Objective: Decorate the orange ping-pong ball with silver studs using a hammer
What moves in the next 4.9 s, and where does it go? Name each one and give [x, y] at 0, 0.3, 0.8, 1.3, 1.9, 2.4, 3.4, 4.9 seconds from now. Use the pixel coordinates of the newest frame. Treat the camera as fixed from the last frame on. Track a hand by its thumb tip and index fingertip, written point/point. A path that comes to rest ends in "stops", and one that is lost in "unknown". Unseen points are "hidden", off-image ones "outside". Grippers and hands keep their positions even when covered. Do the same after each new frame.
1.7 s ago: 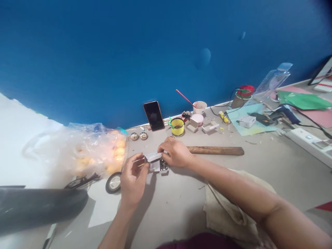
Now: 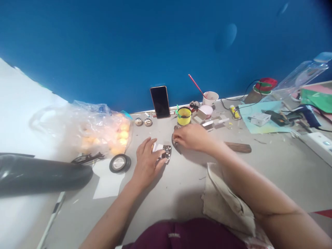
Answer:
open box of silver studs: [165, 152] [164, 155] [163, 157] [163, 158] [164, 157] [165, 155] [149, 141] [149, 141]
orange ping-pong ball with studs: [149, 147] [149, 147] [146, 148] [139, 144] [156, 167] [153, 163] [147, 152] [150, 153]
left hand: [164, 157]/[164, 152] [143, 149]/[144, 142] [147, 151]/[149, 144] [141, 145]/[140, 139] [162, 163]/[165, 163] [163, 162]/[166, 158] [146, 150]/[151, 143] [150, 152]/[152, 148]
right hand: [176, 138]/[178, 141] [168, 148]/[168, 151] [164, 151]/[165, 150] [162, 151]/[166, 153] [162, 150]/[165, 152] [160, 150]/[165, 152] [161, 142]/[164, 143] [159, 147]/[162, 147]

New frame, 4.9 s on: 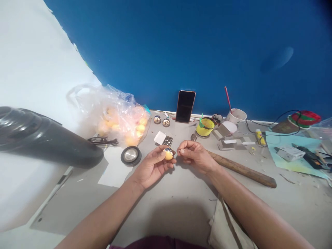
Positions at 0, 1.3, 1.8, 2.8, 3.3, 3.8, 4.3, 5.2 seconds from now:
wooden-handled claw hammer: [229, 165] [229, 165] [229, 165] [229, 165] [229, 165] [229, 165] [227, 162] [214, 151]
left hand: [168, 153]/[169, 149] [170, 152]/[170, 149] [170, 153]/[170, 150] [170, 154]/[169, 148] [171, 155]/[169, 148] [172, 154]/[172, 150] [166, 149]/[172, 146] [176, 165]/[174, 154]
right hand: [180, 151]/[181, 152] [174, 157]/[175, 156] [173, 157]/[175, 156] [172, 154]/[175, 157] [172, 154]/[175, 156] [175, 152]/[177, 155] [196, 151]/[200, 148] [188, 151]/[189, 155]

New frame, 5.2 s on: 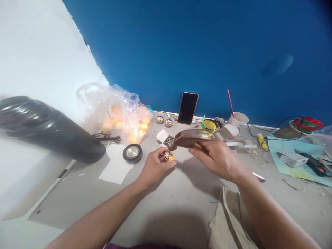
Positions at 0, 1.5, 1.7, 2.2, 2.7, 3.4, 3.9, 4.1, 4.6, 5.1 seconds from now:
open box of silver studs: [168, 140] [168, 140] [168, 140] [170, 142] [172, 149] [172, 147] [173, 140] stops
orange ping-pong ball with studs: [169, 156] [162, 150] [158, 149] [162, 155] [165, 159] [163, 156] [161, 148] [163, 149] [166, 149] [167, 150]
wooden-handled claw hammer: [215, 151] [244, 157] [238, 155] [227, 166] [223, 166] stops
left hand: [177, 163]/[175, 153] [169, 153]/[164, 146] [165, 153]/[161, 145] [165, 155]/[168, 147] [168, 158]/[172, 154] [168, 156]/[171, 152] [167, 152]/[165, 141] [170, 155]/[168, 144] [172, 154]/[168, 143] [173, 155]/[169, 144]
right hand: [190, 149]/[190, 154] [209, 155]/[205, 153] [201, 155]/[198, 151] [192, 147]/[193, 150] [176, 149]/[177, 151] [174, 144]/[176, 145] [177, 140]/[178, 143] [179, 138]/[181, 144] [178, 140]/[181, 146] [178, 143]/[177, 148]

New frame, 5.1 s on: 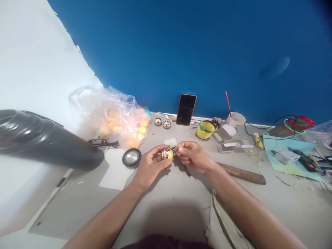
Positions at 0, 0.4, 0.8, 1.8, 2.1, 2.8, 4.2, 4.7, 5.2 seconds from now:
orange ping-pong ball with studs: [168, 154] [168, 153] [168, 154] [167, 156] [168, 157] [166, 153] [165, 156] [166, 155] [156, 153]
wooden-handled claw hammer: [223, 169] [223, 169] [223, 169] [223, 169] [223, 169] [223, 166] [217, 159] [222, 155] [245, 152]
left hand: [174, 160]/[169, 148] [172, 159]/[169, 147] [172, 159]/[169, 148] [171, 160]/[169, 152] [171, 160]/[169, 153] [170, 157]/[169, 148] [173, 162]/[169, 151] [173, 162]/[170, 151] [164, 154]/[161, 147]
right hand: [178, 149]/[178, 152] [176, 153]/[176, 152] [174, 155]/[174, 155] [172, 157]/[174, 157] [171, 157]/[173, 158] [195, 162]/[197, 155] [188, 153]/[188, 154] [192, 149]/[194, 153] [205, 149]/[207, 149]

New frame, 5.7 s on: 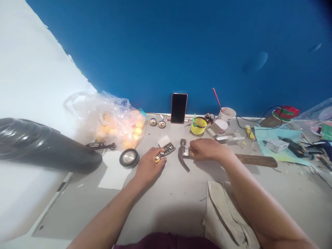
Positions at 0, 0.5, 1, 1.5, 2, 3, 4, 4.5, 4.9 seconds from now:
orange ping-pong ball with studs: [158, 158] [161, 161] [161, 161] [160, 161] [160, 160] [152, 155] [161, 152] stops
wooden-handled claw hammer: [227, 157] [217, 159] stops
left hand: [163, 158]/[165, 152] [167, 162]/[171, 156] [168, 161]/[170, 156] [168, 161]/[171, 155] [168, 161]/[170, 156] [164, 153]/[162, 155] [166, 154]/[163, 146] [166, 155]/[164, 149] [166, 156]/[165, 149]
right hand: [200, 158]/[197, 155] [171, 151]/[174, 151] [175, 149]/[175, 150] [174, 149]/[175, 149] [171, 149]/[172, 151] [164, 154]/[163, 155] [166, 151]/[168, 151] stops

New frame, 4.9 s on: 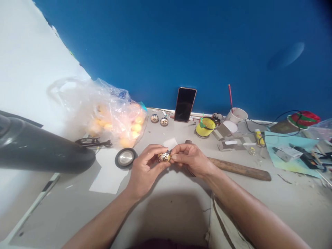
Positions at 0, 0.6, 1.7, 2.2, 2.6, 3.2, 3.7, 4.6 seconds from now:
wooden-handled claw hammer: [226, 166] [226, 166] [226, 165] [221, 162] [215, 159] [214, 164] [219, 157] [231, 163]
left hand: [169, 161]/[168, 153] [167, 161]/[168, 153] [167, 160]/[168, 154] [168, 160]/[163, 147] [171, 164]/[169, 150] [168, 163]/[171, 153] [168, 163]/[165, 153] [167, 158]/[160, 148]
right hand: [171, 158]/[172, 157] [168, 158]/[171, 159] [193, 162]/[197, 154] unknown

